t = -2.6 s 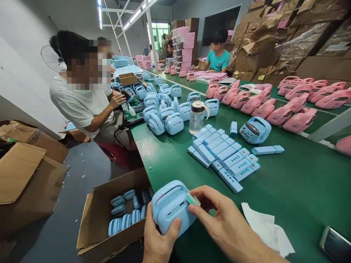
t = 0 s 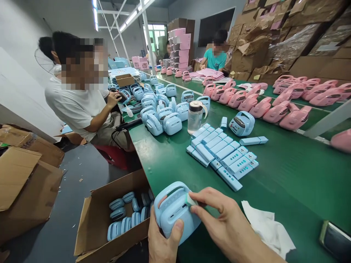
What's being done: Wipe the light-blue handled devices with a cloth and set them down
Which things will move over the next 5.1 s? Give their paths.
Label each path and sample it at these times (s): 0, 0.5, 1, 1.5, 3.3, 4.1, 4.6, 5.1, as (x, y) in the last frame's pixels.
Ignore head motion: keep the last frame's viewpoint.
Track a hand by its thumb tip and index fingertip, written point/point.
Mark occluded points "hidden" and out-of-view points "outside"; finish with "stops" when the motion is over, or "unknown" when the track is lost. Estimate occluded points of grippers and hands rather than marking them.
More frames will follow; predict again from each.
light-blue handled speaker: (177, 212) (178, 210) (178, 226) (187, 233) (176, 207) (175, 208) (177, 207) (179, 207)
small green-and-white eraser: (190, 199) (191, 198) (216, 203) (216, 203) (212, 202) (202, 204) (218, 199) (236, 194)
white wiping cloth: (269, 229) (269, 229) (269, 229) (248, 230) hidden (273, 240) stops
left hand: (176, 213)/(164, 199) (178, 214)/(165, 197) (167, 233)/(160, 203) (178, 251)/(170, 207) (170, 215)/(159, 198) (169, 210)/(155, 199) unknown
right hand: (193, 204)/(185, 201) (198, 204)/(189, 204) (227, 211)/(212, 201) (234, 210)/(237, 219) (209, 199)/(209, 200) (200, 200)/(194, 201) unknown

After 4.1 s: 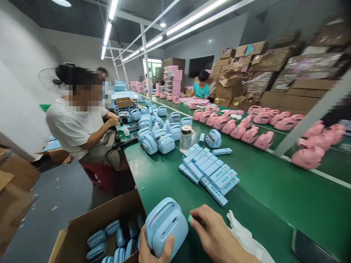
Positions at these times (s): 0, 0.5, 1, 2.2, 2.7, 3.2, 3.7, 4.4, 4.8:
light-blue handled speaker: (166, 229) (168, 227) (170, 225) (169, 198) stops
small green-and-white eraser: (191, 218) (204, 212) (218, 206) hidden outside hidden hidden hidden hidden
white wiping cloth: (248, 240) (248, 240) (248, 240) (248, 240) (248, 240) (248, 240) (239, 240) hidden hidden
light-blue handled speaker: hidden outside outside outside outside outside (205, 209) outside outside

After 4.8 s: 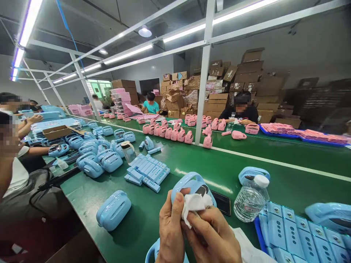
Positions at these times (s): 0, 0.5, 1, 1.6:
white wiping cloth: (195, 205) (229, 240) (237, 257) (235, 218)
light-blue handled speaker: (192, 196) (206, 210) (210, 213) (208, 209)
left hand: (180, 192)/(188, 192) (188, 194)/(187, 187) (228, 231)/(178, 182) (218, 217)/(186, 180)
right hand: (190, 223)/(185, 213) (225, 199)/(207, 195) (222, 205)/(213, 197) (228, 212)/(229, 207)

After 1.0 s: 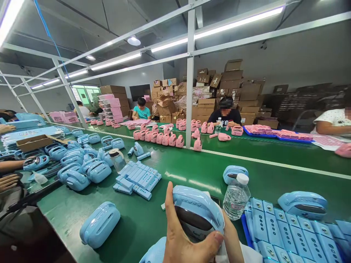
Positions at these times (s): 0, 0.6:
white wiping cloth: (222, 252) (220, 215)
left hand: (212, 227)/(167, 185) (205, 216)/(173, 183)
right hand: (209, 204)/(201, 198) (212, 210)/(215, 206)

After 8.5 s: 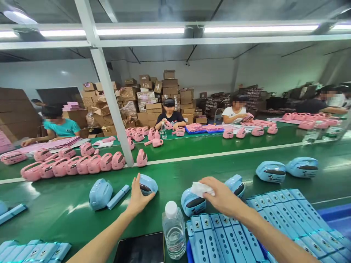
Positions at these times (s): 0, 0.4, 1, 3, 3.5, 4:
white wiping cloth: (202, 189) (207, 174) outside hidden outside outside
light-blue handled speaker: (148, 186) (133, 197) stops
light-blue handled speaker: (193, 202) (205, 191) hidden outside outside outside
left hand: (153, 191)/(141, 174) (131, 200)/(119, 177) unknown
right hand: (205, 193)/(198, 186) (207, 180)/(206, 181) unknown

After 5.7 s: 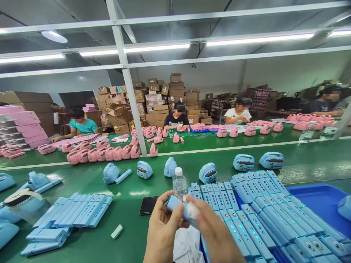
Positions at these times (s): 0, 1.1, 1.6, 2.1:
white wiping cloth: hidden (211, 238) (204, 225) hidden
light-blue stick microphone: (181, 209) (187, 217) (181, 215) (159, 169)
left hand: (181, 201)/(171, 193) (187, 219)/(178, 208) (191, 218)/(183, 208) (164, 161)/(161, 165)

